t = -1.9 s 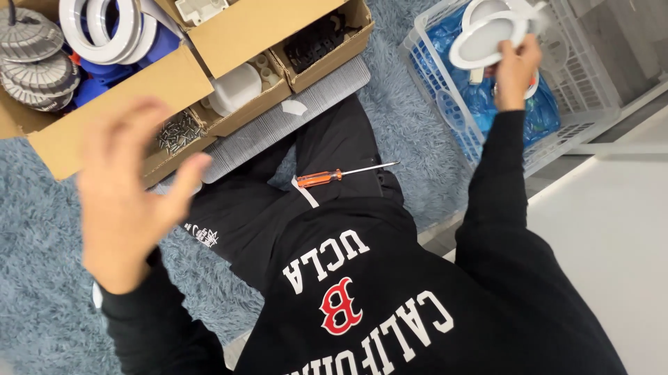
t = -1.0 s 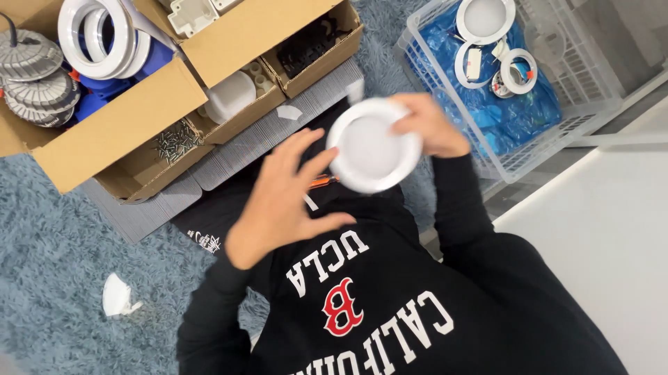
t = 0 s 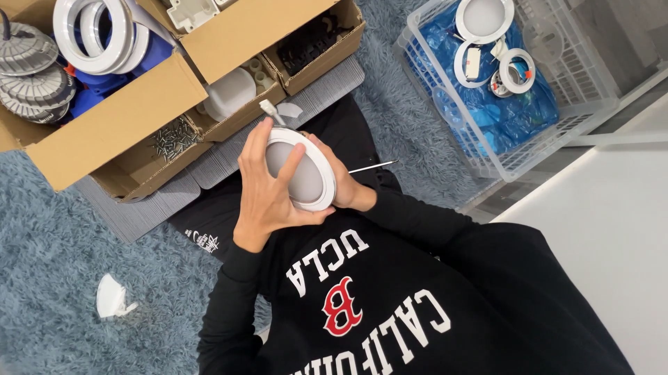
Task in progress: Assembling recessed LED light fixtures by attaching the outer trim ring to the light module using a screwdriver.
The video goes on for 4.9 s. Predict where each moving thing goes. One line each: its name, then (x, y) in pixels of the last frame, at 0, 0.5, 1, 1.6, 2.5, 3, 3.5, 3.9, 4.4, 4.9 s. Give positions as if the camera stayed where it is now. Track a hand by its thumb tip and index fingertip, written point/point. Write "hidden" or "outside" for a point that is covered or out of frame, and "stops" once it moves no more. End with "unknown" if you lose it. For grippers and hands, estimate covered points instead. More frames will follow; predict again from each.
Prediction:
white trim ring: (299, 170) (290, 168) (278, 160) (278, 159) (280, 158) (258, 155) (217, 191) (235, 185) (241, 174) (214, 178)
frosted diffuser disc: (295, 173) (289, 171) (278, 165) hidden hidden (266, 153) (218, 191) (235, 183) (245, 171) (243, 164)
gray LED module housing: hidden (301, 145) (292, 151) (290, 151) (289, 151) (291, 145) (320, 125) (259, 39) (222, 48) (222, 48)
left hand: (340, 207)/(306, 144) (335, 206)/(283, 139) (322, 203)/(259, 131) (306, 193)/(257, 121) (306, 190)/(256, 126) (223, 180)/(239, 139) (180, 218)/(189, 185) (203, 207)/(214, 177) (222, 196)/(232, 175) (224, 198)/(203, 174)
right hand: (317, 135)/(284, 140) (312, 154)/(277, 136) (304, 161)/(264, 119) (302, 172)/(272, 119) (299, 171)/(278, 117) (291, 168)/(281, 110) (337, 152)/(351, 101) (261, 68)/(287, 32) (254, 105)/(258, 32) (256, 151)/(240, 134)

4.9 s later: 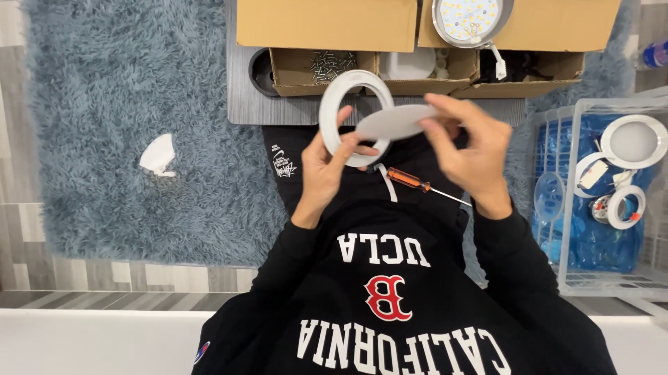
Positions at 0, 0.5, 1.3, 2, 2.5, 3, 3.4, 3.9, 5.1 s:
white trim ring: (356, 118) (345, 120) (396, 135) (409, 140) (403, 131) (401, 128) (405, 123) outside hidden
frosted diffuser disc: (397, 122) (414, 64) stops
orange-handled screwdriver: (425, 186) (425, 186) (425, 186) (425, 186) (425, 186) (425, 186) (425, 186) (417, 183) (592, 138)
left hand: (353, 139)/(347, 108) (317, 130)/(331, 111) (354, 142)/(347, 119) (357, 141)/(358, 130) (360, 140)/(352, 128) (359, 145)/(349, 128) (363, 145)/(354, 133) outside (475, 65)/outside
right hand: (419, 119)/(427, 96) (417, 110)/(419, 95) (436, 141)/(440, 134) (439, 131)/(448, 128) (434, 136)/(446, 125) (433, 138)/(444, 127) (436, 134)/(446, 122) (401, 179)/(402, 162) (636, 128)/(659, 110)

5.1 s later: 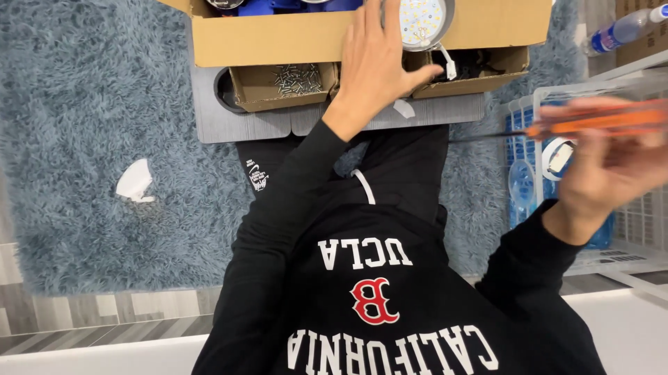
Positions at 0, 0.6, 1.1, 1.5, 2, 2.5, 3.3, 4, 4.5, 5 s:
gray LED module housing: (421, 19) (417, 54) (411, 117) (407, 124) (414, 129) (391, 113) (391, 113) (385, 106) stops
orange-handled screwdriver: (548, 129) (619, 106) (580, 141) (557, 181) (581, 169) (591, 153) (556, 161) (557, 140) (537, 153) (510, 181)
left hand: (437, 66)/outside (428, 95)/(395, 9) (422, 160)/(390, 84) (417, 162)/(401, 97) (421, 166)/(409, 103) (410, 152)/(364, 83) (411, 147)/(369, 87) (409, 144)/(362, 79) (406, 137)/(355, 74) (408, 137)/(359, 74)
right hand: (585, 117)/(603, 99) outside (650, 181)/(660, 148) (603, 240)/outside (638, 218)/(666, 192) (661, 197)/outside (606, 197)/outside (612, 171)/outside (598, 188)/outside (522, 212)/(635, 191)

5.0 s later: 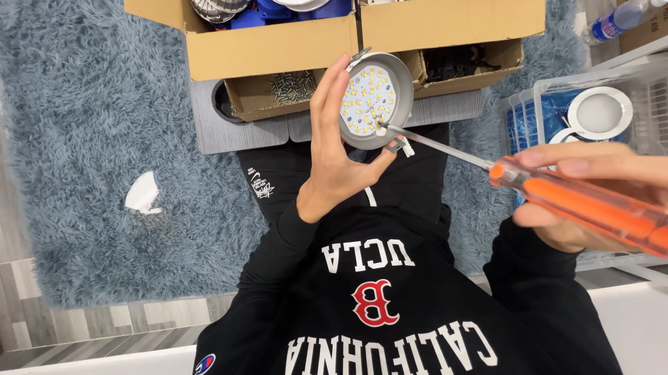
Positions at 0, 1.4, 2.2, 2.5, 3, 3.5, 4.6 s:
gray LED module housing: (373, 101) (378, 100) (385, 100) (385, 100) (385, 104) (269, 93) (227, 4)
orange-handled screwdriver: (502, 172) (499, 147) (478, 175) (482, 177) (486, 167) (567, 181) (389, 180)
left hand: (401, 135)/(346, 75) (404, 134)/(350, 75) (401, 136)/(363, 79) (404, 136)/(363, 78) (407, 139)/(361, 81) (219, 127)/(270, 59) (231, 1)/outside
right hand: (518, 204)/(624, 175) (537, 171)/outside (608, 225)/(524, 203) (494, 205)/(602, 198) (507, 205)/(544, 154) (631, 152)/(604, 132) (367, 183)/(365, 165)

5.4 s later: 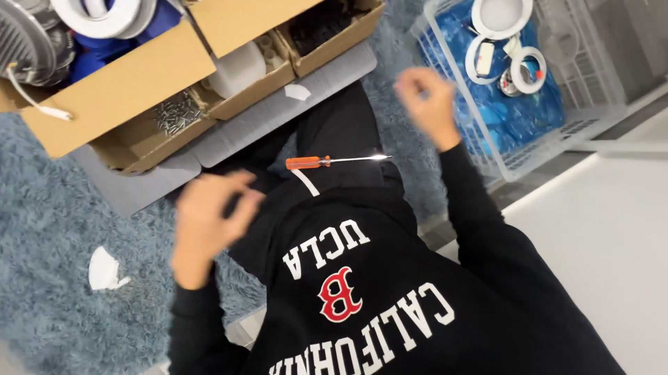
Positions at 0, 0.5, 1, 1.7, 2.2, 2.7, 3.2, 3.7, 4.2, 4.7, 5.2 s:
white trim ring: (501, 11) (499, 23) (500, 18) (471, 86) (334, 193) (297, 181) (303, 171) (301, 164) (289, 162) (318, 177) (322, 167)
frosted diffuser disc: (501, 10) (499, 22) (499, 17) (471, 86) (332, 195) hidden hidden hidden hidden hidden hidden
gray LED module housing: hidden hidden hidden hidden hidden (300, 174) (308, 168) (312, 170) (306, 173) (323, 182) (328, 175)
left hand: (250, 191)/(244, 178) (325, 195)/(324, 180) (326, 198)/(325, 182) (332, 198)/(329, 177) (348, 228)/(321, 172) (346, 231)/(268, 157) (339, 223)/(280, 150) (318, 200)/(285, 123) (280, 195)/(284, 153) (328, 185)/(280, 143) (306, 232)/(295, 132)
right hand: (402, 85)/(401, 82) (510, 37)/(504, 38) (511, 25)/(501, 30) (501, 90)/(503, 89) (334, 169)/(346, 175) (317, 192)/(272, 141) (329, 174)/(287, 133) (323, 196)/(298, 137) (307, 202)/(290, 134) (337, 206)/(304, 141) (335, 214)/(315, 141)

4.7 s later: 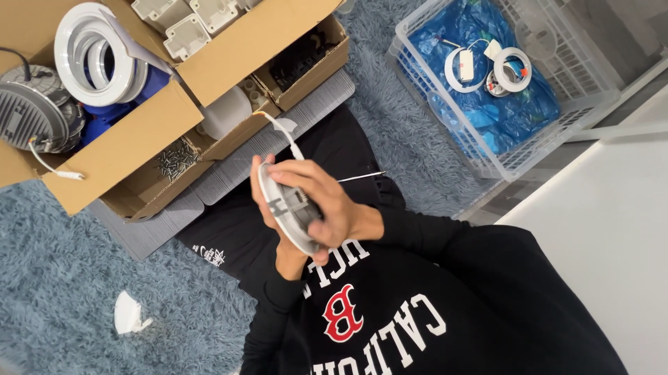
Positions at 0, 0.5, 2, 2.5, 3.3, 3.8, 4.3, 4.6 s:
white trim ring: (282, 208) (283, 199) (280, 181) (298, 178) (293, 177) (280, 178) (270, 187) (252, 206)
frosted diffuser disc: hidden hidden hidden hidden hidden (297, 178) (280, 180) (261, 196)
gray LED module housing: (299, 207) (302, 200) (298, 181) (308, 167) (302, 167) (304, 151) (304, 157) (316, 150)
left hand: (307, 208)/(254, 174) (283, 258)/(269, 162) (284, 194)/(274, 137) (334, 198)/(279, 145) (347, 215)/(269, 146) (257, 187)/(268, 135) (253, 207)/(265, 156) (237, 222)/(234, 181)
right hand: (311, 231)/(276, 170) (312, 237)/(287, 169) (299, 212)/(287, 143) (322, 184)/(288, 145) (316, 176)/(283, 141) (305, 175)/(295, 115) (293, 180)/(288, 123) (314, 161)/(298, 123)

